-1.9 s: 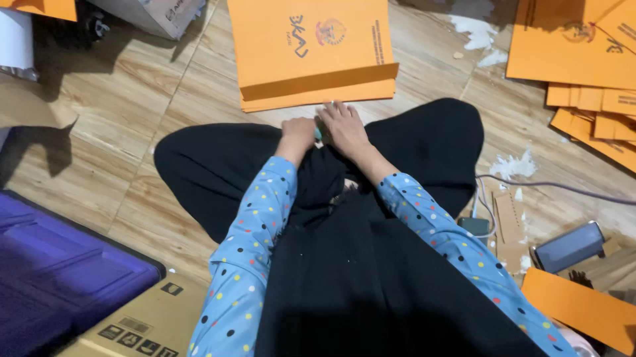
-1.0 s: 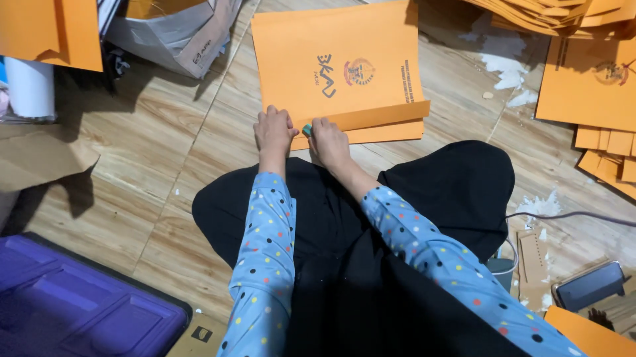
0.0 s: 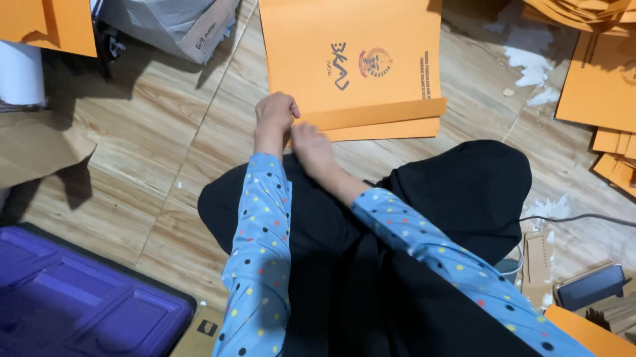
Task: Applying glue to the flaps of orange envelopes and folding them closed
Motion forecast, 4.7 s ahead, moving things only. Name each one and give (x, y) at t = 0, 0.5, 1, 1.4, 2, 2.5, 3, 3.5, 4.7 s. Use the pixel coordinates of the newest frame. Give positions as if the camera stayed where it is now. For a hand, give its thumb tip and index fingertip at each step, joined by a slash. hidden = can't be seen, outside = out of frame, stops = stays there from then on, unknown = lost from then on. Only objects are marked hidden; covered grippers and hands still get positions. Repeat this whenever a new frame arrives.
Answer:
small green tool: (422, 122) (386, 146) (349, 171) stops
orange printed envelope: hidden hidden (488, 127) (488, 127) (368, 65) (361, 69) (361, 74) (362, 75) (356, 45)
left hand: (291, 114)/(295, 116) (302, 133)/(299, 113) (361, 127)/(351, 122) (403, 110)/(401, 105) (344, 134)/(340, 104) (344, 134)/(344, 119) (343, 140)/(340, 124) (336, 123)/(337, 123) (289, 117)/(281, 103)
right hand: (300, 137)/(298, 132) (291, 164)/(290, 161) (350, 178)/(380, 144) (386, 145)/(389, 135) (574, 1)/outside (362, 142)/(362, 123) (367, 130)/(369, 127) (366, 124)/(365, 121) (394, 112)/(390, 96)

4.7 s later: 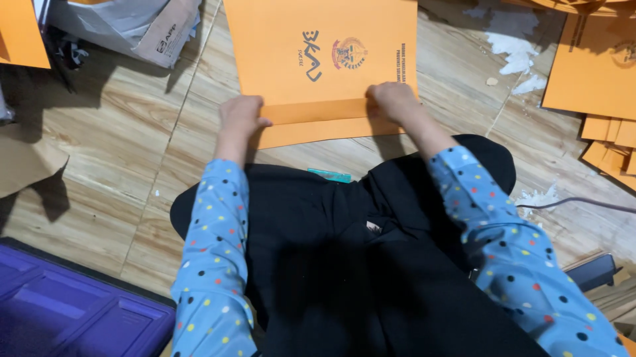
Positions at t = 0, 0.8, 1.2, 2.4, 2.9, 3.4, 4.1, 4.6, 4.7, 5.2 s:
small green tool: (330, 176) (330, 176) hidden (304, 140) (427, 68) hidden hidden hidden hidden hidden
orange printed envelope: (324, 55) (332, 58) (340, 68) (328, 75) (327, 72) (330, 81) (296, 103) (419, 2) outside hidden
orange printed envelope: hidden hidden hidden hidden hidden hidden (349, 123) (349, 123) (349, 123) (335, 73)
left hand: (268, 124)/(259, 110) (270, 130)/(260, 124) (287, 130)/(280, 129) (290, 143)/(272, 136) (291, 142)/(275, 129) (285, 137)/(277, 131) (342, 135)/(338, 137) (344, 150)/(330, 123) (337, 151)/(326, 123) (333, 145)/(329, 125)
right hand: (377, 114)/(372, 97) (416, 99)/(427, 86) (319, 184)/(315, 169) (311, 153)/(317, 142) (427, 78)/(437, 76) (286, 178)/(277, 174) (328, 174)/(333, 158) (479, 39)/(473, 38) outside (424, 83)/(430, 76)

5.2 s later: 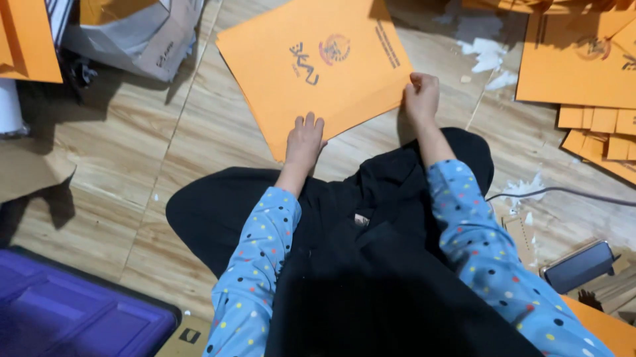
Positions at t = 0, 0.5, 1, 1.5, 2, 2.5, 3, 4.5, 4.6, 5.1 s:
small green tool: hidden hidden hidden hidden (292, 173) (292, 173) hidden (333, 144) (337, 146) (333, 154)
left hand: (325, 144)/(320, 125) (314, 137)/(315, 136) (301, 130)/(302, 127) (311, 123)/(307, 122) (300, 132)/(288, 118) (262, 143)/(248, 138) (290, 130)/(289, 127) (299, 155)/(290, 155) (300, 161)/(292, 158) (314, 184)/(303, 180)
right hand: (408, 84)/(412, 77) (406, 88)/(416, 86) (331, 123)/(333, 115) (332, 108)/(337, 109) (358, 111)/(360, 94) (394, 92)/(406, 75) (308, 187)/(312, 169) (338, 166)/(335, 164) (345, 165)/(342, 160) (336, 177)/(338, 171)

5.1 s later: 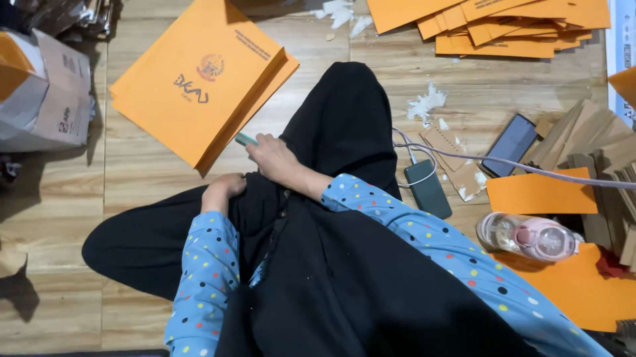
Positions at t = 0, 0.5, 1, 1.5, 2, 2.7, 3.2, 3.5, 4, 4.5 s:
small green tool: (245, 141) (249, 139) (251, 146) (237, 120) (253, 86) (273, 44) hidden hidden hidden (234, 181)
orange printed envelope: (199, 81) (199, 81) (199, 81) (199, 81) (201, 78) (206, 83) (215, 88) (206, 81) (202, 88) (188, 53)
left hand: (249, 177)/(243, 181) (259, 165)/(256, 176) (271, 176)/(263, 180) (227, 150)/(226, 144) (212, 143)/(201, 143) (210, 146)/(204, 144) (213, 147)/(209, 147) (214, 142)/(200, 140) (236, 144)/(240, 145) (196, 132)/(184, 121)
right hand: (253, 157)/(252, 151) (256, 160)/(254, 150) (263, 160)/(259, 154) (248, 138)/(244, 128) (225, 143)/(202, 131) (287, 57)/(274, 39) (215, 182)/(211, 181) (217, 184)/(211, 185) (220, 141)/(226, 153) (266, 72)/(267, 70)

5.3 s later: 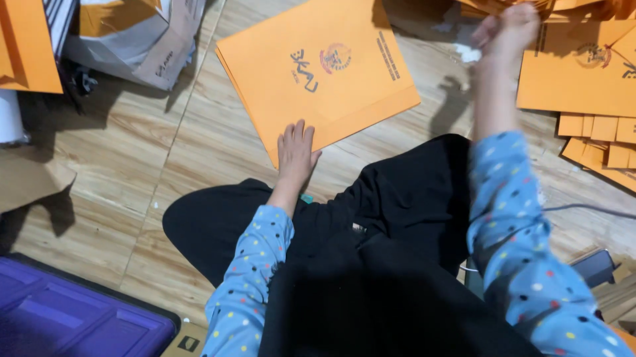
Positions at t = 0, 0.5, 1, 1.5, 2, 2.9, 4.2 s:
small green tool: (306, 199) (306, 199) (306, 199) (306, 199) (306, 199) (306, 199) (306, 133)
left hand: (320, 152)/(311, 129) (315, 144)/(312, 131) (307, 143)/(308, 141) (307, 131)/(310, 135) (314, 137)/(306, 125) (282, 147)/(261, 139) (271, 146)/(264, 146)
right hand: (516, 16)/(509, 16) (411, 92)/(423, 91) (344, 132)/(338, 121) (337, 120)/(343, 121) (340, 124)/(342, 109) (405, 98)/(421, 87) (316, 149)/(319, 132)

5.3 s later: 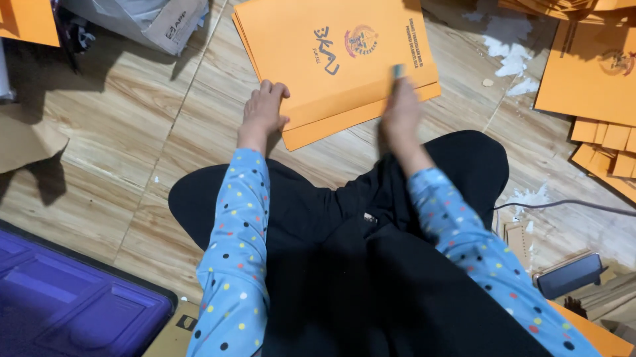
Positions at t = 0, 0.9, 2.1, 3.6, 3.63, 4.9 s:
small green tool: (397, 73) (308, 192) (340, 208) stops
orange printed envelope: (338, 52) (339, 51) outside hidden hidden hidden
orange printed envelope: hidden hidden (344, 54) (334, 63) (333, 63) (337, 60)
left hand: (288, 120)/(285, 96) (313, 117)/(306, 110) (340, 139)/(332, 116) (335, 138)/(329, 118) (335, 137)/(329, 118) (281, 126)/(272, 118)
right hand: (395, 98)/(396, 86) (304, 174)/(304, 166) (517, 7)/(502, 13) (373, 110)/(374, 105) (372, 112)/(373, 105) (432, 82)/(436, 84)

